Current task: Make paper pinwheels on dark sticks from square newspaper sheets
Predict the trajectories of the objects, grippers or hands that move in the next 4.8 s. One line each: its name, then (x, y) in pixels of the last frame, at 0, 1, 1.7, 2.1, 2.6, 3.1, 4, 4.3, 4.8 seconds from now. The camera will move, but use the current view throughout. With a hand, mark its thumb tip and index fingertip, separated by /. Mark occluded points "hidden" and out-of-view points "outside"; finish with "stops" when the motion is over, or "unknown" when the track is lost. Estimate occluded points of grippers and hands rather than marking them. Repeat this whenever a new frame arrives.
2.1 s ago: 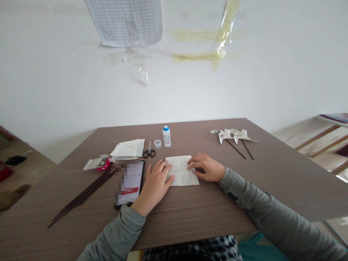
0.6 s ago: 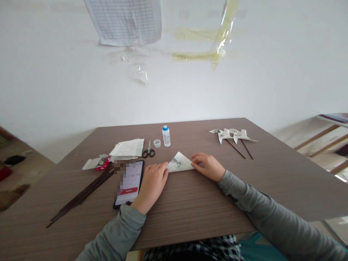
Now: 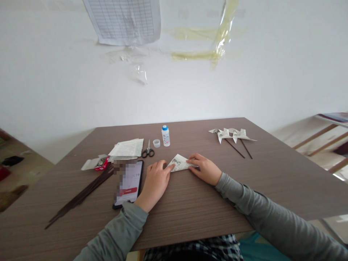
left hand: (166, 171)/(174, 165) (166, 171)/(174, 166) (169, 168)/(173, 167) (173, 166)/(175, 166) (174, 165)/(181, 161) (177, 167)/(181, 160) (179, 169)/(181, 160) stops
right hand: (190, 167)/(184, 163) (189, 166)/(185, 164) (189, 166)/(185, 165) (189, 166)/(185, 165) (189, 167)/(185, 166) (185, 165)/(187, 167) (191, 168)/(189, 160) (198, 167)/(193, 159) (201, 166)/(192, 163)

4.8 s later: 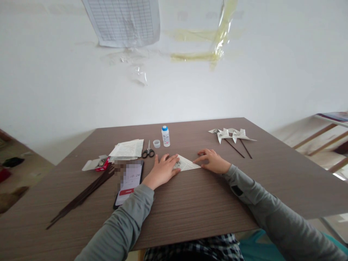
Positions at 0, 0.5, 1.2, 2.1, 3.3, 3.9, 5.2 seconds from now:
left hand: (179, 169)/(182, 160) (181, 168)/(182, 160) (178, 170)/(180, 160) (165, 172)/(170, 164) (175, 169)/(178, 162) (178, 170)/(178, 163) (160, 173)/(170, 164)
right hand: (202, 166)/(193, 163) (185, 168)/(185, 160) (184, 169)/(181, 160) (185, 169)/(182, 160) (186, 169)/(182, 160) (184, 170)/(182, 159) (202, 165)/(191, 163)

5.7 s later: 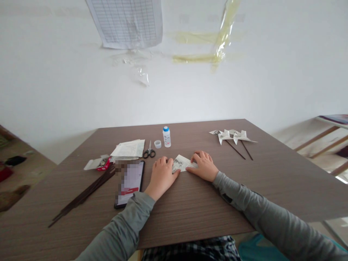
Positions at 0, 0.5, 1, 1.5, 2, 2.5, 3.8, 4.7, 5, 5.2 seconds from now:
square newspaper sheet: (181, 165) (181, 164) (181, 165) (180, 165) (181, 166) (180, 165) (182, 165) (183, 175) (183, 173) (182, 171)
left hand: (177, 170)/(173, 166) (180, 170)/(173, 164) (175, 171)/(174, 164) (167, 172)/(172, 165) (162, 173)/(170, 167) (162, 172)/(171, 166) (167, 169)/(172, 169) (170, 178)/(172, 169) (168, 173)/(172, 165) (168, 171)/(171, 160)
right hand: (186, 169)/(190, 162) (184, 170)/(189, 160) (188, 170)/(185, 162) (194, 169)/(188, 160) (200, 169)/(192, 160) (193, 165)/(189, 160) (192, 156)/(199, 168) (192, 170)/(190, 169) (193, 169)/(188, 168) (192, 171)/(187, 169)

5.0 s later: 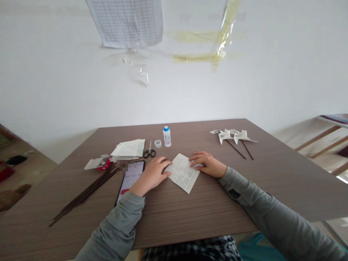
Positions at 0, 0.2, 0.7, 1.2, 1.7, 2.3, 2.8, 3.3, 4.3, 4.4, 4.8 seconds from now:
square newspaper sheet: (183, 173) (182, 170) (182, 168) (181, 170) (182, 171) (181, 171) (181, 168) (181, 164) stops
left hand: (168, 172)/(172, 164) (168, 170)/(172, 160) (172, 171)/(177, 163) (169, 169)/(177, 164) (174, 179)/(180, 167) (176, 186)/(180, 168) (177, 176)/(180, 168) (176, 167)/(176, 169) (172, 166)/(174, 165) (172, 166)/(175, 165) (170, 166)/(175, 161)
right hand: (193, 169)/(188, 168) (192, 170)/(187, 169) (190, 176)/(185, 173) (192, 175)/(184, 172) (191, 179)/(185, 174) (190, 182)/(185, 172) (190, 182)/(185, 173) (189, 170)/(189, 172) (191, 164)/(188, 165) stops

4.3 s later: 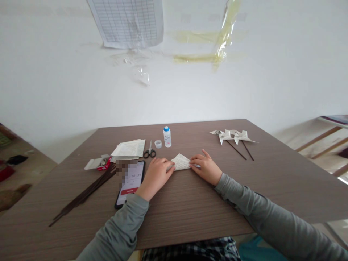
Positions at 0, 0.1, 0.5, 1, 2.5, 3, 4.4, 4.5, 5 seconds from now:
left hand: (172, 167)/(174, 166) (172, 167)/(175, 166) (170, 167)/(175, 162) (171, 165)/(176, 163) (172, 164)/(176, 166) (175, 165)/(175, 166) (180, 167)/(178, 160) (179, 167)/(178, 160) (175, 168)/(176, 161)
right hand: (191, 164)/(188, 166) (191, 164)/(189, 167) (191, 164)/(189, 165) (191, 164)/(187, 166) (190, 164)/(188, 168) (189, 165)/(186, 168) (182, 167)/(185, 166) stops

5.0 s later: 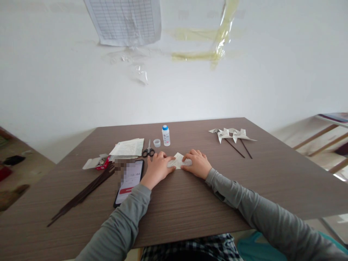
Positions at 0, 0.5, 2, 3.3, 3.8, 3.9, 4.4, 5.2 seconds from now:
left hand: (173, 166)/(174, 159) (165, 167)/(169, 160) (175, 168)/(176, 159) (174, 168)/(176, 159) (174, 168)/(176, 159) (175, 167)/(177, 160) (178, 167)/(176, 160) (166, 170)/(170, 160)
right hand: (181, 167)/(182, 162) (182, 167)/(182, 162) (183, 167)/(182, 161) (203, 165)/(188, 156) (184, 167)/(181, 158) (182, 168)/(180, 157) (180, 168)/(180, 155) (193, 166)/(189, 154)

